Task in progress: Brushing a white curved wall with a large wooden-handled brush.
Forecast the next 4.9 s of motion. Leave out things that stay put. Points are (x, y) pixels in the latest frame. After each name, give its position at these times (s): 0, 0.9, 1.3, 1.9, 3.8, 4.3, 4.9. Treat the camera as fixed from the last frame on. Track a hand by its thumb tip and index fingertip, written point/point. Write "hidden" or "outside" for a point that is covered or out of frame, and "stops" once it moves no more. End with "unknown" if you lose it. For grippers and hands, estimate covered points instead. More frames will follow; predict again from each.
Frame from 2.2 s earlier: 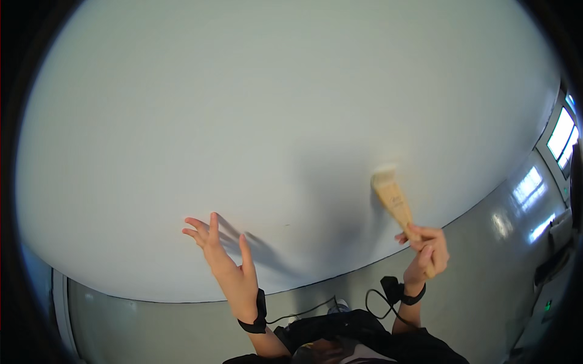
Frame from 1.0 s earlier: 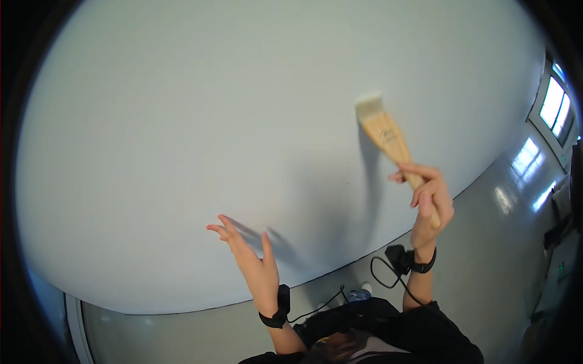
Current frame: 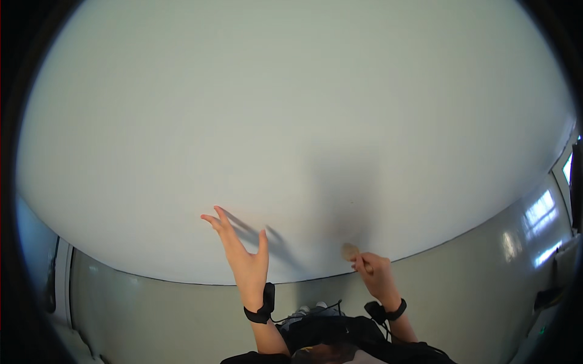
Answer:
wide wooden-handled paintbrush: (356, 257) (352, 197) (342, 228) (281, 227) (201, 117) (268, 246) (280, 261)
left hand: (262, 228)/(215, 203) (205, 241)/(187, 220) (207, 238)/(177, 218) (191, 242)/(164, 225) (205, 245)/(176, 226) (196, 246)/(167, 226) (199, 248)/(175, 225)
right hand: (358, 258)/(356, 261) (366, 250)/(358, 253) (355, 258)/(347, 265) (328, 292)/(314, 293) (214, 218)/(231, 212) (285, 283)/(283, 289) (287, 256)/(286, 265)

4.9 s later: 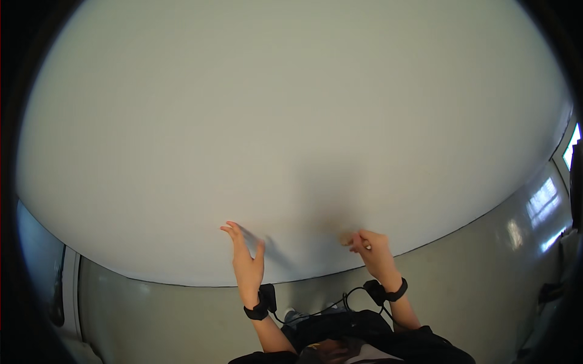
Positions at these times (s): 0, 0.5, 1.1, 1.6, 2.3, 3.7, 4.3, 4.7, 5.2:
wide wooden-handled paintbrush: (351, 239) (430, 116) (384, 228) (363, 239) (397, 125) (385, 136) (350, 230) (343, 237) (331, 259)
left hand: (259, 238)/(229, 217) (252, 234)/(211, 223) (261, 223)/(212, 220) (257, 225)/(213, 217) (228, 236)/(195, 220) (248, 229)/(212, 212) (247, 232)/(212, 213) (235, 240)/(206, 219) (236, 242)/(207, 223)
right hand: (359, 232)/(355, 243) (460, 220)/(439, 191) (412, 267)/(399, 267) (368, 254)/(370, 256) (465, 244)/(418, 187) (442, 295)/(393, 228) (364, 268)/(354, 268) (357, 261)/(349, 260) (374, 283)/(352, 277)

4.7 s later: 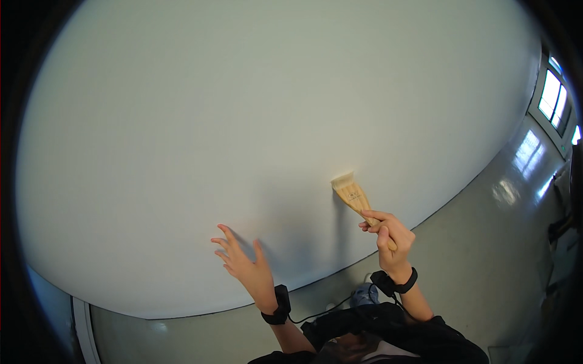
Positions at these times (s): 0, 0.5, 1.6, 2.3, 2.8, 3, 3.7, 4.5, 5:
wide wooden-handled paintbrush: (360, 204) (359, 219) (337, 197) (329, 179) (326, 166) (330, 191) (313, 228) (308, 180) (332, 214)
left hand: (253, 238)/(219, 223) (254, 241)/(220, 228) (250, 242)/(220, 226) (209, 252)/(177, 242) (224, 247)/(190, 239) (224, 242)/(188, 235) (207, 252)/(177, 245) (227, 237)/(193, 229) (243, 233)/(208, 224)
right hand: (380, 223)/(371, 225) (407, 226)/(383, 232) (368, 236)/(358, 234) (420, 249)/(372, 225) (375, 222)/(354, 217) (369, 225)/(354, 230) (360, 241)/(340, 244) (337, 222)/(332, 222) (345, 216)/(341, 223)

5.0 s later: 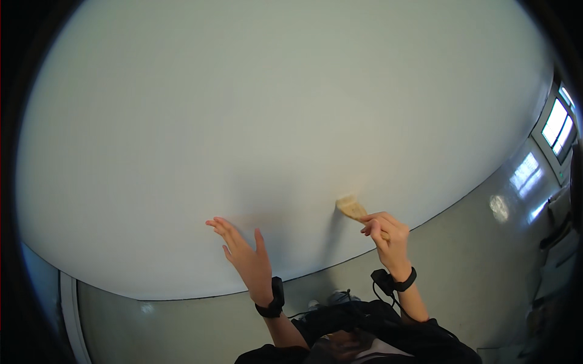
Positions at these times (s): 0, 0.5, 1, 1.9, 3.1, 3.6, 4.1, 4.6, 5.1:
wide wooden-handled paintbrush: (360, 215) (413, 87) (366, 201) (311, 237) (309, 235) (257, 51) (281, 227) (301, 239) (217, 198)
left hand: (255, 226)/(216, 213) (251, 234)/(210, 221) (252, 240)/(211, 228) (182, 257)/(153, 249) (185, 220)/(148, 219) (189, 227)/(151, 224) (193, 231)/(151, 226) (170, 243)/(142, 240) (181, 246)/(148, 242)
right hand: (374, 218)/(367, 225) (487, 241)/(422, 164) (404, 253)/(385, 246) (422, 308)/(362, 278) (324, 228)/(320, 242) (420, 238)/(313, 154) (312, 265)/(305, 256) (308, 267)/(304, 266) (227, 284)/(243, 256)

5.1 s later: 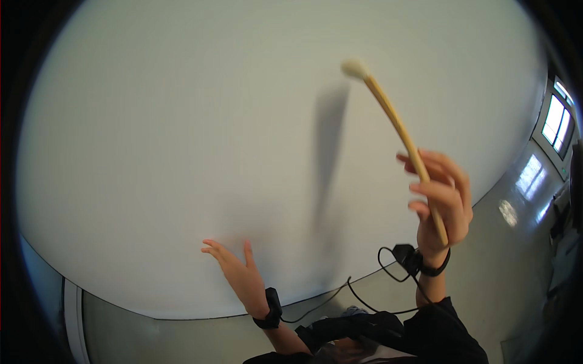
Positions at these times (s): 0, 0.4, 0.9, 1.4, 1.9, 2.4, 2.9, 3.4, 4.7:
wide wooden-handled paintbrush: (403, 135) (373, 148) (380, 206) (342, 249) (412, 92) (380, 207) (375, 236) (379, 252) (395, 197)
left hand: (244, 239)/(203, 235) (254, 236)/(204, 238) (253, 236)/(200, 241) (243, 240)/(195, 241) (235, 246)/(191, 238) (239, 248)/(192, 238) (236, 251)/(190, 241) (226, 254)/(187, 250) (243, 252)/(198, 242)
right hand: (401, 202)/(409, 180) (380, 191)/(388, 188) (387, 241)/(395, 238) (342, 256)/(348, 256) (450, 173)/(420, 149) (407, 248)/(393, 248) (389, 260)/(383, 260) (400, 254)/(391, 258) (435, 291)/(403, 255)

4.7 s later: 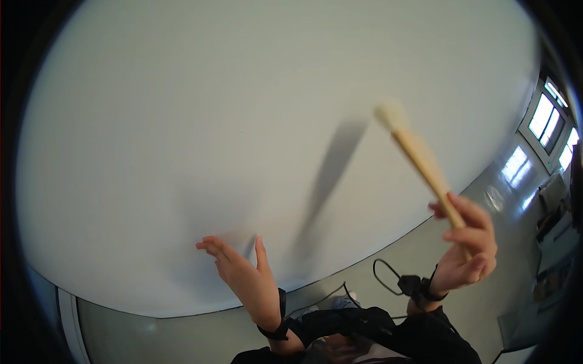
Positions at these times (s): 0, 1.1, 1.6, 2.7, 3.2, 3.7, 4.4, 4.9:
wide wooden-handled paintbrush: (428, 168) (360, 242) (337, 145) (311, 243) (275, 169) (337, 238) (366, 128) (341, 240)
left hand: (254, 238)/(205, 232) (216, 264)/(179, 257) (223, 257)/(182, 252) (232, 248)/(175, 258) (233, 246)/(176, 255) (225, 248)/(185, 245) (233, 250)/(191, 246) (230, 250)/(191, 243)
right hand: (475, 249)/(434, 223) (383, 256)/(375, 259) (344, 218)/(354, 217) (342, 275)/(347, 274) (297, 280)/(297, 235) (345, 238)/(343, 241) (377, 179)/(381, 165) (346, 243)/(348, 244)

